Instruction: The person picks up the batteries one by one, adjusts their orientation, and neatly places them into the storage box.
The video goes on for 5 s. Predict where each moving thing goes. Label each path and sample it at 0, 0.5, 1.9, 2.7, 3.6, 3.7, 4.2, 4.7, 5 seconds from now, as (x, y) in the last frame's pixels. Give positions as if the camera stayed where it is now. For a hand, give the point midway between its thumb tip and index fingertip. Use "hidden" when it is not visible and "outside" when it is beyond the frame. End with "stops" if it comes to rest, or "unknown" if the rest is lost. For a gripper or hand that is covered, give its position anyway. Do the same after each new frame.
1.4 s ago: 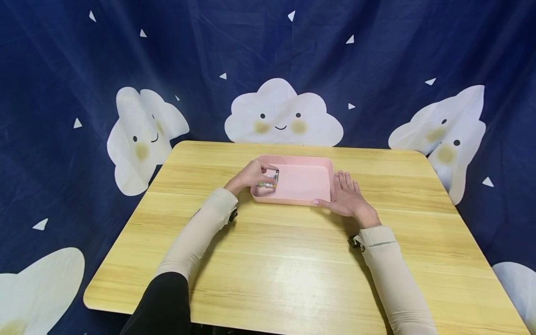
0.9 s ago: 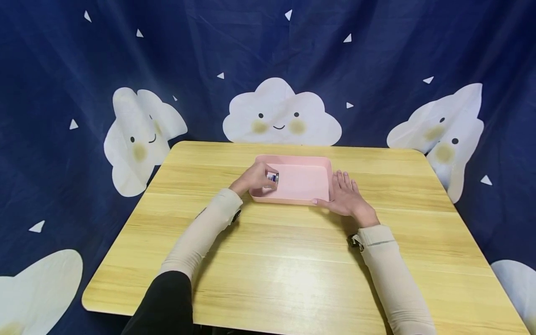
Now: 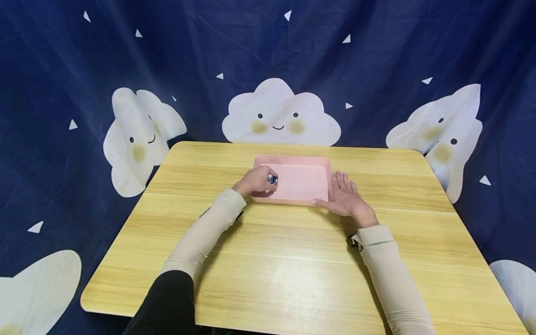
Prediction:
white battery: hidden hidden (218, 225) (218, 225) (226, 228) (227, 228) (230, 228) (239, 223) (244, 215)
left hand: (275, 184) (275, 182) (224, 189) (213, 217) (228, 230) (228, 229) (229, 234) (239, 226) (244, 216)

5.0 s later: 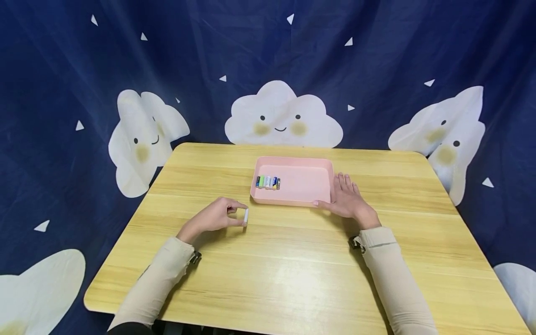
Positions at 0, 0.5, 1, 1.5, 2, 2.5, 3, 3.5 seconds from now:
white battery: (246, 216) (253, 199) (264, 186) (270, 180) (276, 178) (279, 178) stops
left hand: (246, 217) (252, 200) (262, 187) (269, 180) (276, 179) (280, 180) stops

